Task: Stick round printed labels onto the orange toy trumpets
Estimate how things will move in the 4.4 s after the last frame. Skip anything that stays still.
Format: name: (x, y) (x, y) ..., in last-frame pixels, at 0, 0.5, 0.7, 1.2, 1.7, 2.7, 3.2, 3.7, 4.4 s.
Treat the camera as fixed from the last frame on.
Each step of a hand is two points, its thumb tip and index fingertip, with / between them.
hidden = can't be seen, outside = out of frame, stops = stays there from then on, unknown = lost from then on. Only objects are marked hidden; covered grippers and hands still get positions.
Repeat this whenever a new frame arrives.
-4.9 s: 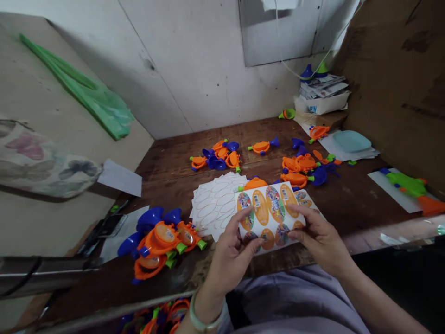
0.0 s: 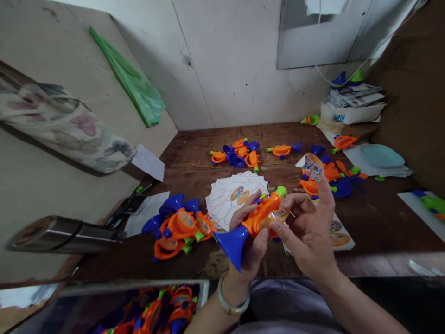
multicoloured oval sticker: (314, 166) (312, 168) (325, 170) (315, 163) (288, 164) (267, 219) (267, 218) (267, 219) (259, 222)
orange oval sticker: (274, 218) (274, 218) (269, 221) (268, 225) (260, 220) hidden hidden hidden hidden
left hand: (268, 229)/(256, 210) (265, 228)/(255, 210) (264, 230)/(252, 213) (263, 235)/(254, 219) (249, 219)/(246, 199) (266, 237)/(248, 201) (260, 229)/(250, 204) stops
right hand: (271, 221)/(316, 177) (270, 219)/(313, 178) (280, 214)/(328, 183) (277, 205)/(314, 173) (278, 198)/(300, 167) (263, 220)/(279, 209) (263, 223)/(278, 211) (261, 222)/(277, 212) (269, 206)/(272, 207)

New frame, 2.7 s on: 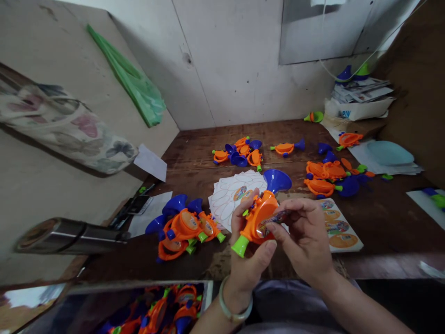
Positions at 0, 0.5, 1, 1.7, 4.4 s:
sheet of oval stickers: (236, 196) (236, 196) (236, 196) (236, 196) (257, 207)
orange toy trumpet: (261, 216) (260, 215) (258, 214) (260, 216) (177, 214)
multicoloured oval sticker: (273, 221) (273, 220) (272, 220) (264, 224) hidden
left hand: (272, 240)/(253, 202) (266, 231)/(254, 205) (263, 230)/(252, 203) (264, 234)/(252, 206) (257, 213)/(252, 193)
right hand: (268, 222)/(285, 211) (268, 225)/(285, 213) (267, 224)/(283, 214) (274, 207)/(277, 209) (286, 202)/(280, 196)

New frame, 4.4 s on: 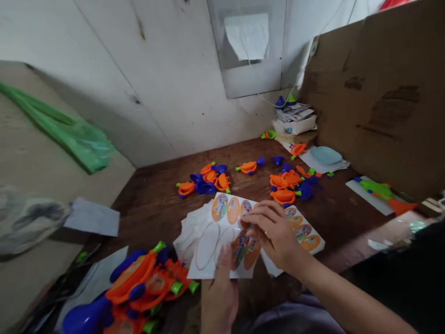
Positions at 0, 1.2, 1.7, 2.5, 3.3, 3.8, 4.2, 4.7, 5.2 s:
sheet of oval stickers: (224, 237) (223, 237) (219, 242) (220, 234) (221, 231) (218, 218) (213, 221) stops
orange toy trumpet: (249, 167) (249, 167) (249, 167) (249, 167) (249, 167) (246, 164) (222, 228) (226, 241) (240, 259)
multicoloured oval sticker: (240, 249) hidden (245, 208) (241, 240) (250, 157) (252, 131) (220, 249) (255, 171) (244, 169)
orange oval sticker: (252, 252) (239, 252) (244, 257) (241, 258) hidden hidden hidden (229, 243) (244, 211)
orange oval sticker: hidden hidden hidden hidden (239, 224) (234, 221) (232, 223) (228, 226) (224, 230)
left hand: (223, 244)/(215, 223) (209, 238)/(214, 225) (214, 239)/(207, 229) (223, 234)/(208, 225) (208, 231)/(190, 224) (236, 225)/(227, 216) unknown
right hand: (248, 224)/(241, 219) (253, 274)/(246, 291) (249, 239)/(242, 232) (252, 248)/(239, 256) unknown

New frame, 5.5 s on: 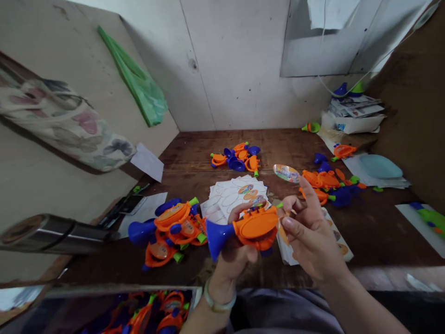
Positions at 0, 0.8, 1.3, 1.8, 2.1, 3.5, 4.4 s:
multicoloured oval sticker: (287, 173) (294, 176) (287, 177) (287, 178) (303, 173) (268, 226) (266, 225)
orange oval sticker: (282, 225) (266, 225) (265, 228) (265, 227) (266, 231) hidden hidden
left hand: (255, 256)/(251, 206) (273, 242)/(253, 207) (270, 239)/(255, 207) (260, 232)/(254, 208) (261, 238)/(253, 209) (255, 227)/(240, 203) (268, 237)/(255, 211)
right hand: (279, 221)/(296, 180) (268, 222)/(301, 183) (265, 225)/(296, 183) (266, 223)/(298, 186) (274, 218)/(307, 191) (270, 236)/(273, 216) (266, 221)/(281, 211)

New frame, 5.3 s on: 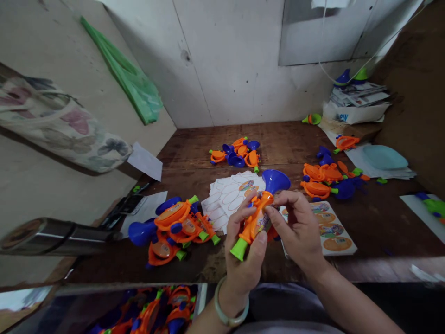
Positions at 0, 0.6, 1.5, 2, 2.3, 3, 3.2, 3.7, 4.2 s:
sheet of oval stickers: (238, 192) (238, 192) (238, 192) (238, 192) (238, 192) (241, 202) (240, 202) (234, 216) (246, 243)
orange toy trumpet: (172, 215) (172, 215) (169, 223) (109, 312) hidden hidden hidden hidden hidden
orange toy trumpet: (256, 216) (204, 219) (213, 220) (165, 280) hidden hidden hidden hidden hidden
bunch of labelled toy trumpets: (177, 238) (177, 238) (179, 236) (131, 315) outside hidden hidden hidden hidden
left hand: (263, 230)/(256, 212) (199, 245)/(224, 227) (166, 235)/(161, 212) (98, 330)/(103, 290) unknown
right hand: (268, 207)/(272, 209) (264, 194)/(267, 188) (220, 241)/(216, 205) (181, 313)/(165, 256) (169, 326)/(156, 291) (251, 190)/(255, 182) (250, 188)/(254, 180) (249, 198)/(244, 191) (256, 219)/(244, 220)

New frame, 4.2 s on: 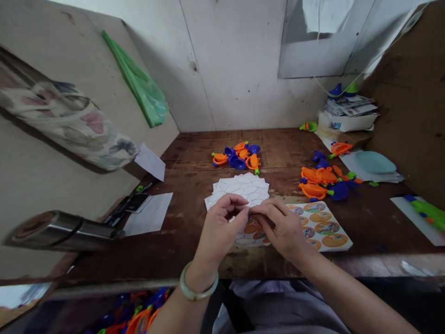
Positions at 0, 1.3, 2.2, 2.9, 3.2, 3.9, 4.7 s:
sheet of oval stickers: (250, 232) (254, 238) (256, 201) stops
orange toy trumpet: (253, 162) (253, 162) (253, 162) (261, 168) (267, 200) (279, 202) (279, 197)
multicoloured oval sticker: hidden hidden (293, 180) (305, 176) (305, 158) (302, 161) (303, 158)
orange oval sticker: hidden hidden (268, 226) (289, 242) (278, 217) (280, 213) (277, 209)
left hand: (250, 210)/(245, 206) (259, 203)/(249, 201) (251, 171)/(246, 168) (261, 155)/(258, 160) (249, 196)/(252, 187) (282, 219)/(265, 199) unknown
right hand: (258, 213)/(247, 214) (266, 219)/(262, 205) (291, 210)/(306, 183) (304, 214)/(329, 176) (293, 201)/(318, 167) (291, 201)/(310, 170) (290, 196)/(310, 168)

